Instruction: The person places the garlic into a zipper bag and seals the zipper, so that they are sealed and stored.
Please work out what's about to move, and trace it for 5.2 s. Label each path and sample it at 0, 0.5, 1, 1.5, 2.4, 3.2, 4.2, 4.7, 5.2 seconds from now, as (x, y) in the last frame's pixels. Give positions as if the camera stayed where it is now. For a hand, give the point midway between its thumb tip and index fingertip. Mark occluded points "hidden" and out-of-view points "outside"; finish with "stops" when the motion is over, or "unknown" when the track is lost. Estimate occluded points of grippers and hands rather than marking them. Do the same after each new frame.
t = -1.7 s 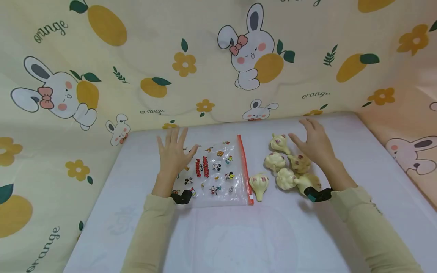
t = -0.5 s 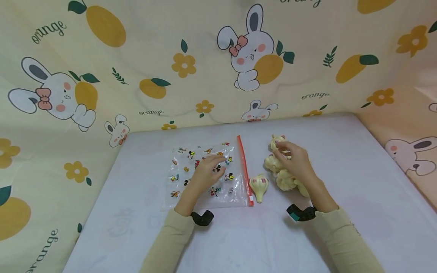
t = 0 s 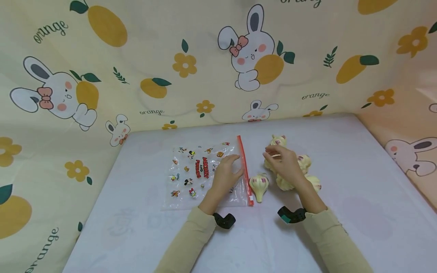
clear cartoon-print zipper bag with red zip: (210, 175) (210, 175) (209, 174) (205, 172) (204, 170) (204, 168) (214, 166) stops
left hand: (246, 162) (249, 161) (246, 160) (238, 154) (237, 153) (227, 157) (213, 143) (209, 144) (209, 144)
right hand: (269, 152) (264, 155) (262, 156) (253, 158) (247, 166) (246, 164) (254, 160) stops

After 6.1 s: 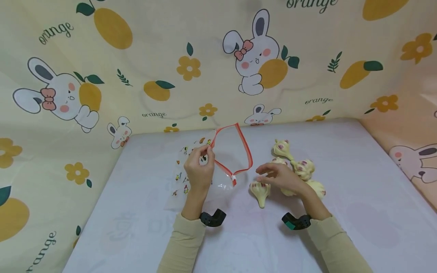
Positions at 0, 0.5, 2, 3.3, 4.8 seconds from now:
garlic bulb: (260, 190) (260, 189) (260, 180) (258, 156) (243, 160)
right hand: (261, 175) (262, 182) (265, 177) (267, 156) (251, 159)

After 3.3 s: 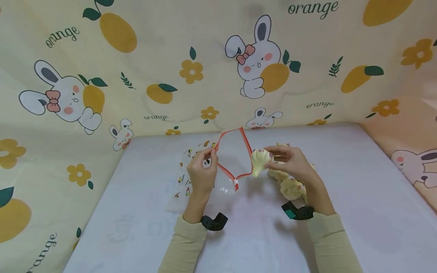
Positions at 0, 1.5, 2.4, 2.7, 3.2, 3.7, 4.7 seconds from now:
garlic bulb: (259, 159) (245, 163) hidden hidden hidden hidden hidden
right hand: (268, 158) (253, 162) (271, 164) (282, 164) (303, 172) (315, 180) (320, 192)

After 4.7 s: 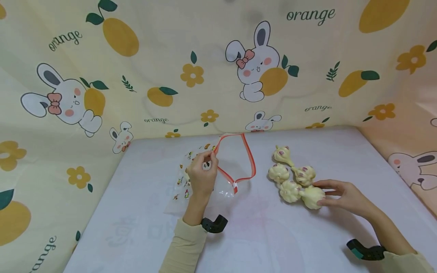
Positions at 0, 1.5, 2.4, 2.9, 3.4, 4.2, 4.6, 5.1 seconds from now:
garlic bulb: (313, 197) (316, 196) (312, 183) (301, 177) (288, 172) (278, 168) (273, 166) (266, 163)
right hand: (319, 194) (320, 194) (317, 181) (307, 176) (293, 171) (282, 166) (277, 164) (270, 162)

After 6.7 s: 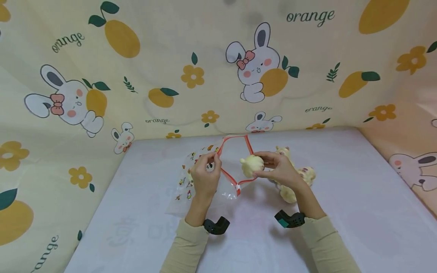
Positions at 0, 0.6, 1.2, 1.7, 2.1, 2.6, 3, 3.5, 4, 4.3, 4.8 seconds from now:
right hand: (257, 164) (255, 165) (254, 166) (257, 166) (265, 164) (275, 163) (284, 163) (291, 165) (305, 160) (312, 161) (310, 166)

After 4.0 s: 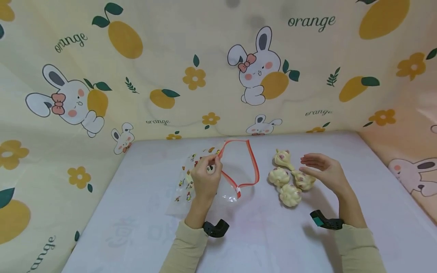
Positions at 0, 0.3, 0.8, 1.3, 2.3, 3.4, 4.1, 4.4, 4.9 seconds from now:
garlic bulb: (305, 180) (305, 180) (305, 180) (305, 179) (306, 178) (308, 176) (309, 176) (310, 174) (308, 169)
right hand: (305, 163) (312, 164) (310, 169) (308, 173) (307, 175) (309, 174) (311, 173) (311, 171) (309, 168)

